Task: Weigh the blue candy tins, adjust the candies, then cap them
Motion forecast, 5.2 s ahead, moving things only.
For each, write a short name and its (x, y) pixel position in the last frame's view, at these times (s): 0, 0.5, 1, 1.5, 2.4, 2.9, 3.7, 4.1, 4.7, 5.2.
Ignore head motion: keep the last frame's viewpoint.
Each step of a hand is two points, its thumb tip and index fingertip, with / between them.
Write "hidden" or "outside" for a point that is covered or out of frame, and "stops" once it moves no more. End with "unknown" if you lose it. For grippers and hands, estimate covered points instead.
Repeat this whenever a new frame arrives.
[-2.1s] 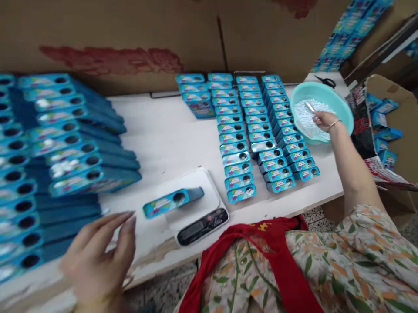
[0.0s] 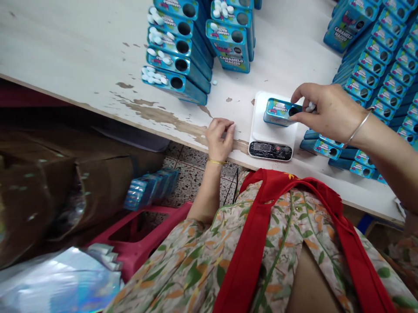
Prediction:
blue candy tin: (282, 112) (282, 112) (282, 112) (282, 112) (282, 112) (282, 112) (289, 111) (339, 46) (343, 41) (343, 41)
blue candy tin: (229, 45) (229, 45) (229, 45) (229, 45) (229, 45) (229, 45) (229, 45) (229, 45) (240, 41) (292, 118)
pinch of white candies: (311, 107) (311, 94) (308, 99) (305, 103) hidden hidden hidden hidden hidden hidden
left hand: (233, 125)/(235, 126) (233, 125)/(235, 125) (233, 125)/(234, 125) (234, 125)/(235, 126) (233, 125)/(234, 125) (234, 125)/(235, 126) (292, 115)/(296, 96) (335, 47)/(350, 28) (249, 59)/(240, 56) (296, 123)/(292, 116)
right hand: (290, 116)/(287, 107) (299, 106)/(293, 103) (292, 111)/(299, 112) (288, 115)/(295, 114) (292, 97)/(298, 96) (341, 137)/(335, 133) (331, 155)/(322, 164) (348, 155)/(332, 161) (325, 159)/(315, 165) (324, 173)/(319, 178)

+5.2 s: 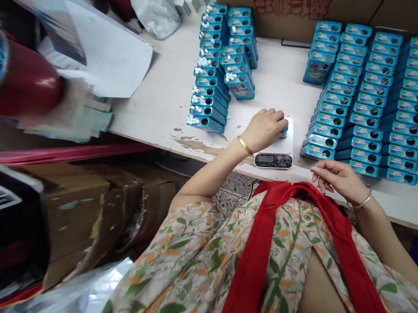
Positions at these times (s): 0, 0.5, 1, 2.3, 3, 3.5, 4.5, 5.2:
blue candy tin: (282, 130) (275, 127) (275, 127) (267, 130) (273, 128) stops
handful of white candies: hidden hidden hidden (283, 147) (294, 165) (295, 167) (296, 171) (300, 176)
left hand: (286, 132)/(283, 128) (243, 138)/(240, 138) (245, 144)/(244, 143) (263, 140)/(267, 133) (283, 161)/(284, 147) (304, 179)/(302, 179) (266, 132)/(266, 127) (298, 178)/(297, 177)
right hand: (312, 169)/(314, 177) (303, 160)/(308, 167) (276, 119)/(287, 123) (285, 137)/(281, 137) (295, 156)/(287, 154) (302, 169)/(298, 167) (294, 166)/(287, 163) (297, 168)/(295, 166)

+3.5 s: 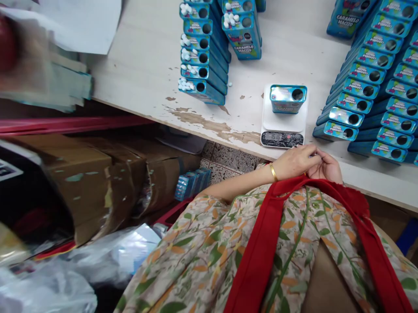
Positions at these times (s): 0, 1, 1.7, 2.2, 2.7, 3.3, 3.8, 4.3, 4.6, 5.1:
blue candy tin: (287, 98) (287, 98) (287, 98) (287, 98) (287, 98) (334, 45) (349, 23) stops
blue candy tin: (242, 35) (242, 35) (242, 35) (242, 35) (242, 35) (242, 35) (242, 35) (279, 60) (303, 101) (299, 95)
handful of white candies: (307, 148) (308, 153) (312, 158) (307, 152) (308, 151) (305, 154) (305, 151) (304, 156) stops
left hand: (316, 161)/(313, 162) (281, 101)/(281, 95) (310, 160)/(308, 159) (306, 151)/(304, 146) (304, 126)/(308, 120) (330, 51)/(340, 34) (289, 31)/(279, 12) (277, 71)/(274, 65) (301, 105)/(302, 99) (239, 91)/(239, 87)
right hand: (315, 151)/(310, 149) (307, 146)/(298, 143) (309, 149)/(307, 147) (307, 145)/(302, 139) (309, 144)/(303, 138) (306, 146)/(293, 145) (306, 144)/(295, 143) (304, 149)/(295, 147) stops

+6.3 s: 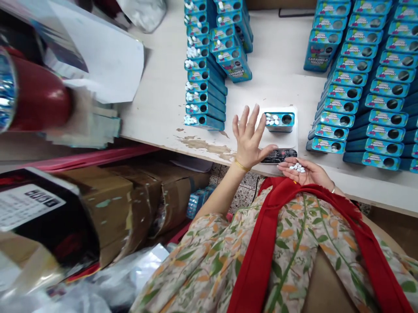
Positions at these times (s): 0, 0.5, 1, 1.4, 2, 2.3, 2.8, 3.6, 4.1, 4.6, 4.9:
blue candy tin: (279, 122) (279, 122) (279, 122) (279, 122) (279, 122) (279, 122) (279, 122) (279, 122) (279, 122) (319, 65) (317, 63)
handful of white candies: (297, 167) (301, 158) (301, 153) (300, 153) (298, 153) (298, 150) (297, 160) (300, 175) (301, 173) (306, 172) (304, 171)
left hand: (278, 147)/(267, 113) (288, 144)/(284, 107) (288, 140)/(293, 117) (297, 155)/(303, 146) (291, 152)/(294, 151) (290, 139)/(292, 141) (279, 114)/(280, 113) (239, 124)/(242, 109) (286, 132)/(283, 108) (316, 71)/(319, 52) (270, 62)/(257, 51)
right hand: (296, 160)/(286, 159) (301, 148)/(287, 148) (307, 139)/(291, 139) (304, 132)/(287, 133) (297, 142)/(288, 136) (300, 136)/(289, 132) (298, 150)/(287, 149) (298, 170)/(289, 168) (298, 169)/(290, 167) (305, 165)/(295, 164) (303, 163)/(293, 163)

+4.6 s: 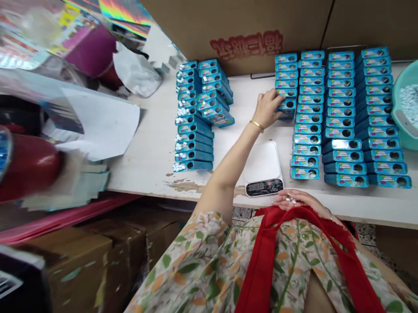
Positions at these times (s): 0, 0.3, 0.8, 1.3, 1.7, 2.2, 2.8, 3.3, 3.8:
blue candy tin: (217, 115) (217, 115) (240, 135) (252, 163) stops
left hand: (285, 111)/(284, 98) (245, 111)/(234, 104) (243, 139)/(243, 135) (282, 184)/(283, 175) (296, 199)/(296, 197) (293, 201)/(294, 200) (262, 156)/(263, 156) (231, 171)/(234, 159) (241, 173)/(241, 158)
right hand: (288, 194)/(281, 194) (287, 192)/(278, 192) (286, 194)/(277, 195) (291, 185)/(281, 189) (293, 182)/(281, 184) (287, 185)/(278, 186) (285, 179)/(273, 183) (296, 188)/(286, 193) (296, 190)/(287, 193)

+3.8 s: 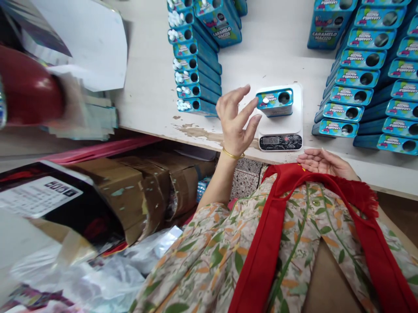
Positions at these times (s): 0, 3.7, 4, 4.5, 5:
small bunch of white candies: hidden outside (295, 86) (295, 86) (313, 94)
left hand: (258, 117)/(259, 99) (252, 120)/(251, 119) (252, 130)/(252, 128) stops
right hand: (319, 149)/(306, 151) (395, 27)/(400, 31) (286, 102)/(285, 100) (285, 101)/(281, 95) (283, 76)/(284, 73)

